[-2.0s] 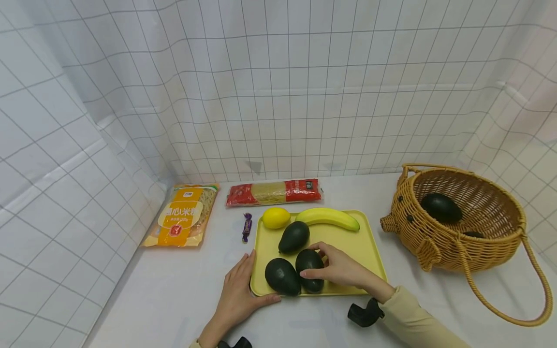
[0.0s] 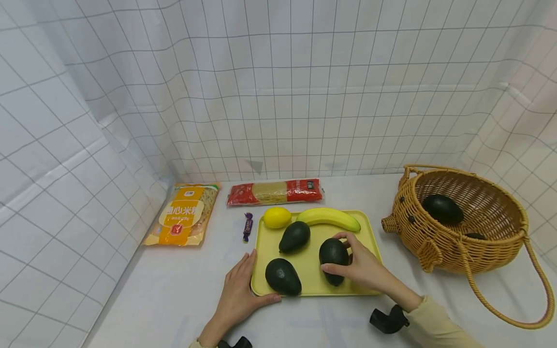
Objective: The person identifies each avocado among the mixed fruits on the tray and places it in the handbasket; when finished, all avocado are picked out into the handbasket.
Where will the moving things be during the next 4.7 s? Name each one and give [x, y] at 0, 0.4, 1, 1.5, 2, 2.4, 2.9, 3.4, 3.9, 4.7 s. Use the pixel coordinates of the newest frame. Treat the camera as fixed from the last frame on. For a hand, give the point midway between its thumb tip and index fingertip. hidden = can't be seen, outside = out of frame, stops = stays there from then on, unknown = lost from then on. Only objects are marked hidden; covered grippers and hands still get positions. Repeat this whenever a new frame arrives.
dark green avocado: [334, 261] [342, 249] [357, 234] [380, 216] [409, 204] [447, 195] [467, 196] [472, 202] [461, 212] hidden
right hand: [319, 252] [329, 240] [345, 226] [369, 210] [399, 198] [437, 186] [457, 186] [461, 193] [460, 195] [377, 224]

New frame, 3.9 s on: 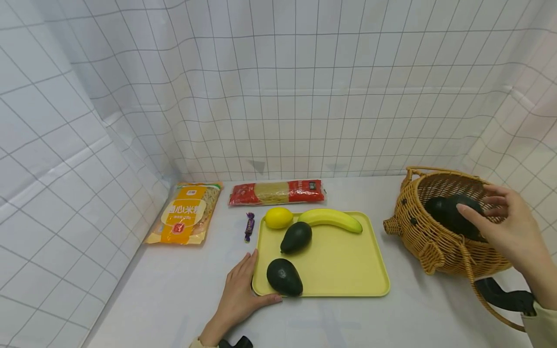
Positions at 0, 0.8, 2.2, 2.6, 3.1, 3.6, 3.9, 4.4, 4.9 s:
dark green avocado: [285, 277] [285, 277] [283, 277] [284, 276] [292, 275] [300, 270] [308, 265] [331, 239] [369, 213]
right hand: [462, 198] [379, 225] [271, 270] [271, 269] [279, 270] [288, 266] [295, 260] [319, 234] [358, 209]

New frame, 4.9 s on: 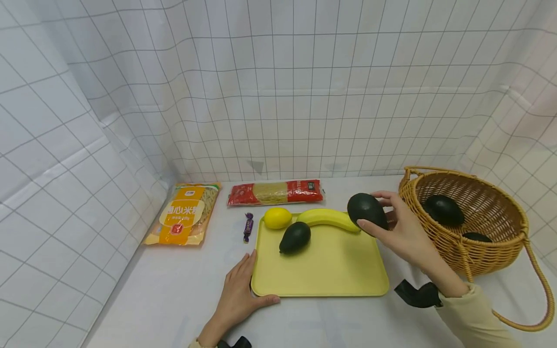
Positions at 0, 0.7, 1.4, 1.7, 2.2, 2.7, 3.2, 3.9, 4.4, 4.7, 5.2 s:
dark green avocado: [367, 213] [438, 198] [471, 202] [472, 205] [458, 221] stops
dark green avocado: [296, 237] [296, 237] [296, 237] [296, 237] [296, 237] [296, 237] [296, 237] [296, 237] [291, 242] [290, 248] [294, 253]
right hand: [357, 209] [430, 189] [459, 196] [459, 198] [460, 200] [391, 223] [319, 230] [286, 230] [280, 239] [278, 246] [281, 252]

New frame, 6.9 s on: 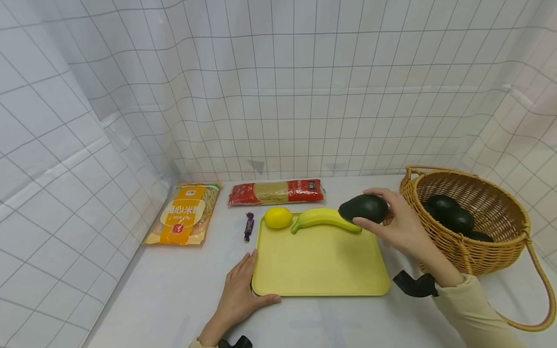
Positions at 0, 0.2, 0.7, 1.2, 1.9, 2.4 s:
dark green avocado: [365, 209] [386, 200] [436, 192] [463, 197] [472, 205] hidden
right hand: [351, 208] [374, 199] [425, 190] [451, 190] [460, 197] [460, 200]

